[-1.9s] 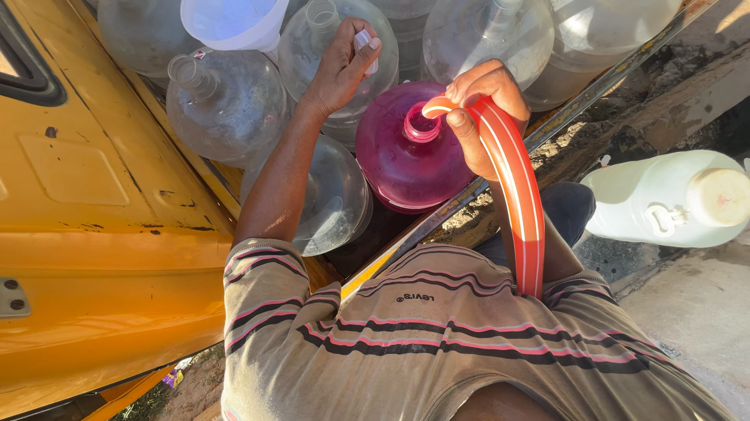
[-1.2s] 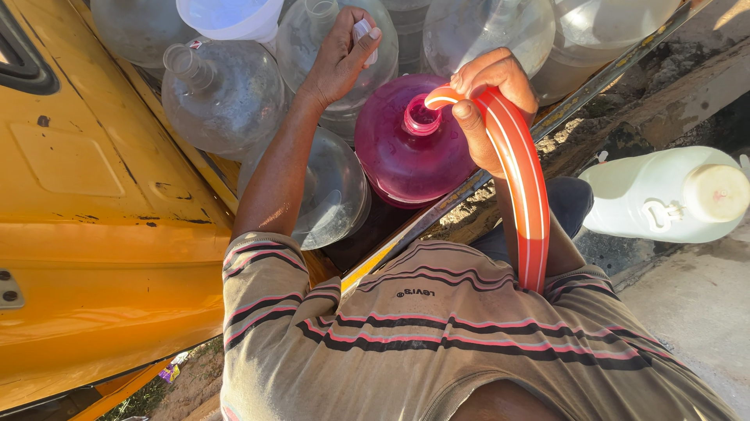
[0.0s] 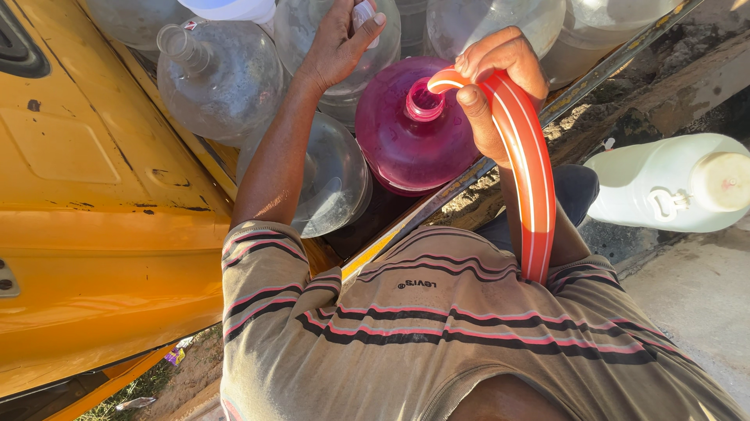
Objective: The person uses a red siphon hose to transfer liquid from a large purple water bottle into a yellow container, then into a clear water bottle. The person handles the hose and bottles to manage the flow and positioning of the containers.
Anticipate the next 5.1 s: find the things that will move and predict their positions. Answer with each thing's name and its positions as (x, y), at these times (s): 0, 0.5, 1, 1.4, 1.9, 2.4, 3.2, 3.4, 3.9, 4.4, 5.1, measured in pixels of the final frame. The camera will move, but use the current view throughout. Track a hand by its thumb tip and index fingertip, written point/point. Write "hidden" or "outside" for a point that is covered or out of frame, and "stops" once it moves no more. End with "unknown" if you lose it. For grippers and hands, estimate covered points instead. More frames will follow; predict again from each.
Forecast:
small white bottle cap: (364, 18) (364, 18) (364, 17) (363, 17) (363, 20) (361, 19) (362, 21) (362, 21) (360, 20) (363, 23) (413, 87)
left hand: (380, 20)/(372, 13) (379, 20)/(372, 12) (378, 19)/(372, 10) (380, 20)/(371, 10) (379, 22)/(369, 15) (378, 20)/(368, 14) (379, 23)/(370, 5) (380, 22)/(370, 4) (378, 22)/(368, 9) (381, 27)/(371, 4) (416, 102)/(450, 74)

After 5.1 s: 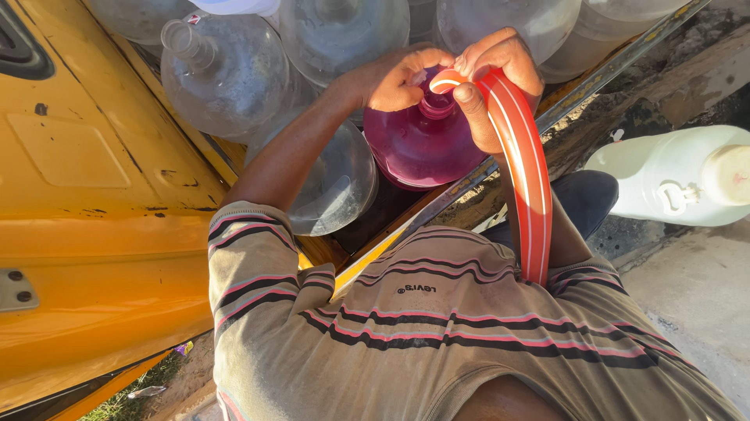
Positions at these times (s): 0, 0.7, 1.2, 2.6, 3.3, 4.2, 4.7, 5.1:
red hose with white stripes: (527, 164) (525, 172) (498, 182) (491, 186) (493, 185) (485, 194) stops
small white bottle cap: (416, 78) (425, 77) (429, 78) (425, 81) (424, 83) (429, 89) (423, 89) (420, 91)
left hand: (419, 94)/(455, 64) (440, 107)/(464, 86) (444, 100)/(463, 92) (436, 109)/(462, 87) (439, 119)/(457, 91) (442, 121)/(459, 94) (437, 117)/(452, 96) (423, 115)/(444, 97)
right hand: (450, 84)/(468, 68) (462, 97)/(481, 81) (439, 113)/(468, 84) (451, 91)/(469, 98) (452, 89)/(460, 92) (452, 92)/(460, 91) (443, 93)/(454, 89) (431, 104)/(448, 97)

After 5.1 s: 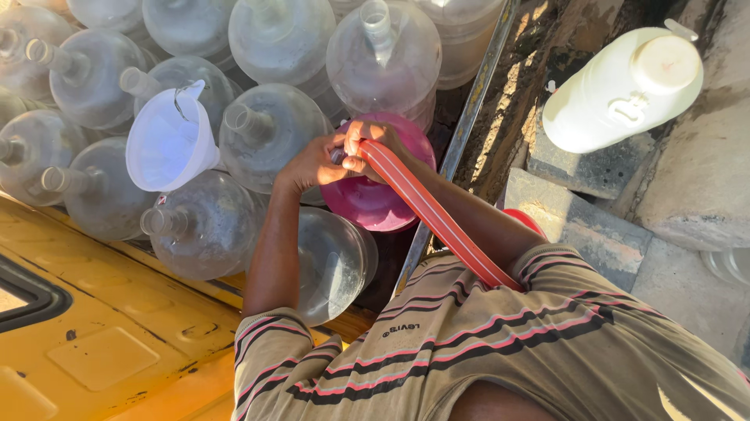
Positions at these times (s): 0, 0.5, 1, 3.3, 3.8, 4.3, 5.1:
red hose with white stripes: (431, 210) (431, 217) (436, 236) (426, 215) (426, 218) (438, 214) (429, 211)
left hand: (350, 171)/(361, 147) (356, 184)/(362, 158) (358, 194)/(364, 155) (368, 179)/(380, 144) (368, 180)/(381, 145) (363, 179)/(376, 147) (356, 168)/(362, 148)
right hand: (342, 166)/(356, 150) (340, 181)/(350, 164) (345, 197)/(354, 173) (515, 44)/(532, 16) (639, 36)/outside (390, 205)/(387, 183) (350, 174)/(355, 155)

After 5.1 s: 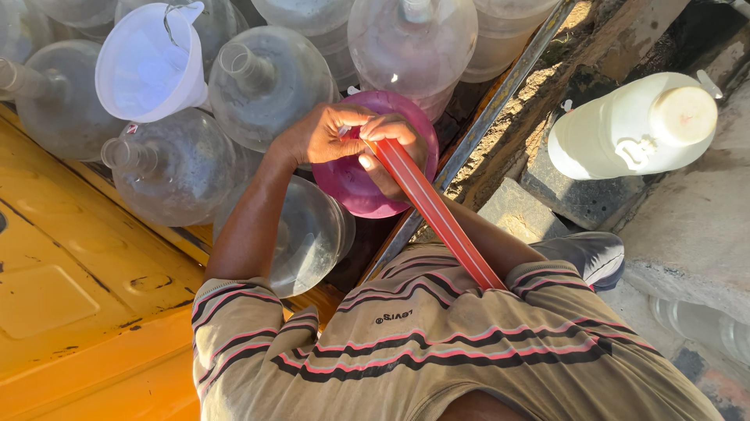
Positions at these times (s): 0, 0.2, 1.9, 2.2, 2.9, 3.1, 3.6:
red hose with white stripes: (434, 210) (438, 207) (443, 185) (460, 186) (456, 200) stops
small white bottle cap: hidden hidden hidden hidden (326, 95) (339, 110) (345, 123)
right hand: (365, 155)/(375, 137) (368, 146)/(377, 137) (409, 154)/(391, 121) (430, 158)/(403, 122) (392, 153)/(386, 131) (391, 154)/(386, 131) (397, 158)/(389, 132)

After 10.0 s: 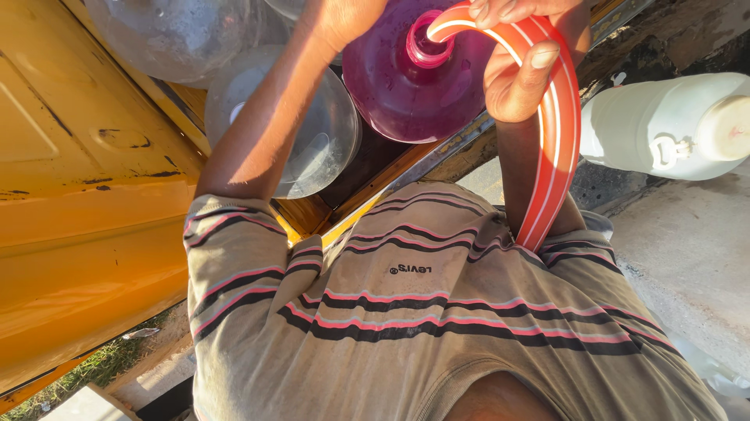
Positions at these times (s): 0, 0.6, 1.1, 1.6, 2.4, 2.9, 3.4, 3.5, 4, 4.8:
red hose with white stripes: (560, 117) (556, 45) (555, 11) (555, 68) (550, 103) (553, 106) (536, 87) stops

